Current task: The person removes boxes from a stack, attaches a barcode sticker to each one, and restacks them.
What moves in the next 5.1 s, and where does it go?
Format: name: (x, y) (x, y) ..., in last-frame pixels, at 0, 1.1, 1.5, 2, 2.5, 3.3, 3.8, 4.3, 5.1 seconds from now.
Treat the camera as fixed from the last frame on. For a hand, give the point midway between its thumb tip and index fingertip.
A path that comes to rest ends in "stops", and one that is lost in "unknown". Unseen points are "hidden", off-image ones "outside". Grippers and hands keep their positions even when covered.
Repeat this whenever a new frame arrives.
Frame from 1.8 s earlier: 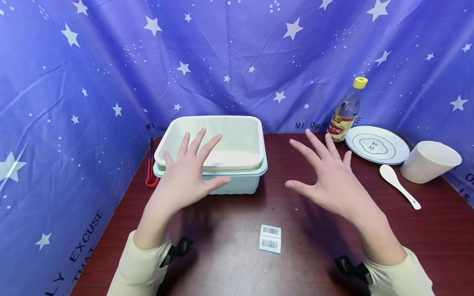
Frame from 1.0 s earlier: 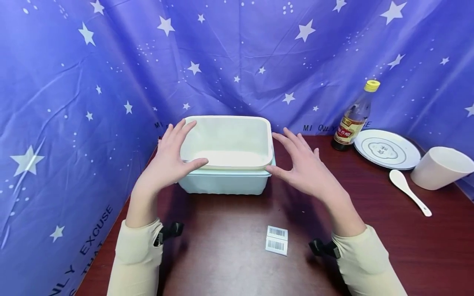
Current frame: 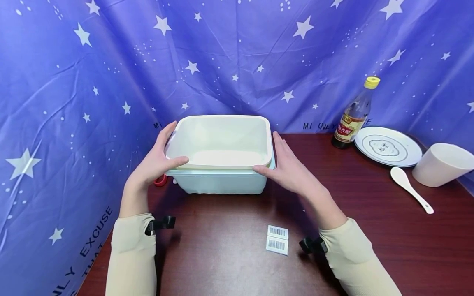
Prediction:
white plastic box: (220, 145) (220, 144) (221, 137) (219, 128) (219, 119) (249, 118) (272, 122) (311, 122) (359, 125)
left hand: (183, 140) (185, 148) (183, 141) (172, 129) (167, 124) (186, 123) (208, 125) (246, 121) (288, 122)
right hand: (268, 148) (261, 147) (264, 143) (273, 136) (286, 131) (317, 125) (339, 128) (380, 126) (431, 131)

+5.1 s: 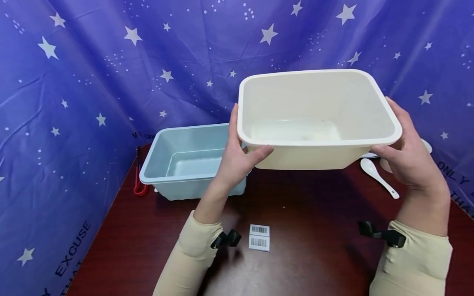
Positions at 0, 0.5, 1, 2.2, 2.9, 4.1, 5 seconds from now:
white plastic box: (315, 120) (324, 128) (324, 139) (314, 156) stops
left hand: (254, 122) (269, 130) (275, 140) (277, 154) (282, 153) (264, 162) (253, 204)
right hand: (379, 122) (387, 129) (381, 140) (365, 156) (383, 133) (301, 140) (267, 206)

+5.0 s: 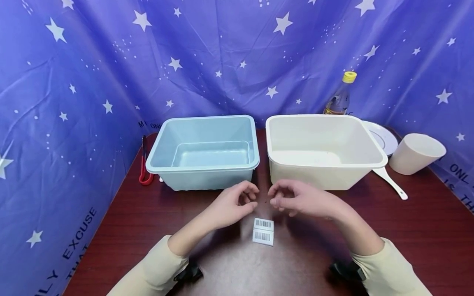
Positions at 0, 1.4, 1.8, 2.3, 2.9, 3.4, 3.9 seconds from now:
pale blue sticker backing sheet: (263, 231) (262, 223) (261, 200) (262, 193) (263, 200) stops
barcode sticker: (264, 224) (264, 217) (261, 192) (262, 187) (261, 193) (262, 193) (271, 188)
barcode sticker: (263, 237) (260, 229) (260, 205) (262, 197) (265, 203) stops
left hand: (260, 199) (257, 222) (258, 201) (260, 190) stops
right hand: (275, 202) (276, 225) (272, 206) (269, 194) (264, 195) (266, 195) (277, 190)

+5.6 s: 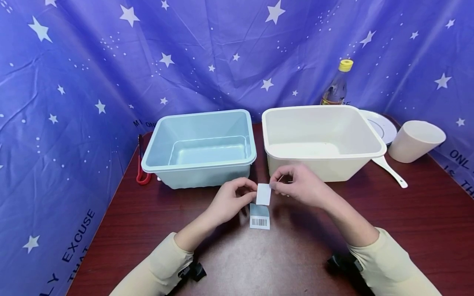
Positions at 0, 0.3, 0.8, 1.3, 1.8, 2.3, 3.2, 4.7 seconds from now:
barcode sticker: (264, 194) (261, 202) (267, 203) (258, 179) (263, 182) (276, 178) (316, 175) (315, 171)
left hand: (260, 194) (262, 193) (264, 197) (253, 182) (257, 184) (271, 183) (311, 179) (315, 178)
right hand: (276, 187) (273, 194) (268, 198) (273, 180) (274, 181) (289, 181) (328, 178) (328, 178)

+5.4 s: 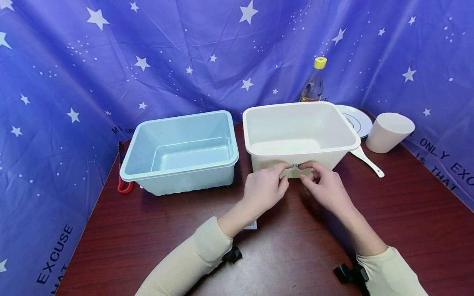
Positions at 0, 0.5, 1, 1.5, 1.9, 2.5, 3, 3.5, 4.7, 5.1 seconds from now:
pale blue sticker backing sheet: (252, 224) (252, 224) (252, 224) (252, 224) (252, 224) (241, 217) (234, 209) (236, 196) (234, 194) (234, 189)
barcode sticker: (251, 225) (251, 225) (251, 225) (251, 225) (251, 225) (245, 223) (237, 214) (240, 202) (242, 202) (247, 196)
left hand: (291, 172) (287, 177) (256, 188) (238, 197) (235, 198) (239, 212) (237, 200) (237, 192) (239, 194) (235, 192)
right hand: (304, 174) (292, 177) (279, 193) (261, 194) (250, 189) (250, 193) (251, 192) (246, 203) (247, 202) (254, 195)

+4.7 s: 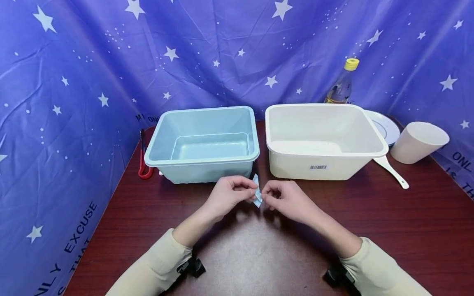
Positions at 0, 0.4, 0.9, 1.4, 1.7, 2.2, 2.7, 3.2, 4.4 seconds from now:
pale blue sticker backing sheet: (256, 191) (256, 186) (257, 195) (259, 212) stops
barcode sticker: (259, 199) (264, 193) (268, 194) (262, 188) (265, 184) (264, 190) (260, 183) (260, 182) (224, 177)
left hand: (259, 191) (255, 188) (256, 200) (255, 200) (256, 189) (266, 194) (256, 184) (256, 183) (220, 182)
right hand: (267, 200) (274, 194) (278, 192) (279, 190) (280, 187) (268, 192) (274, 186) (272, 186) (235, 184)

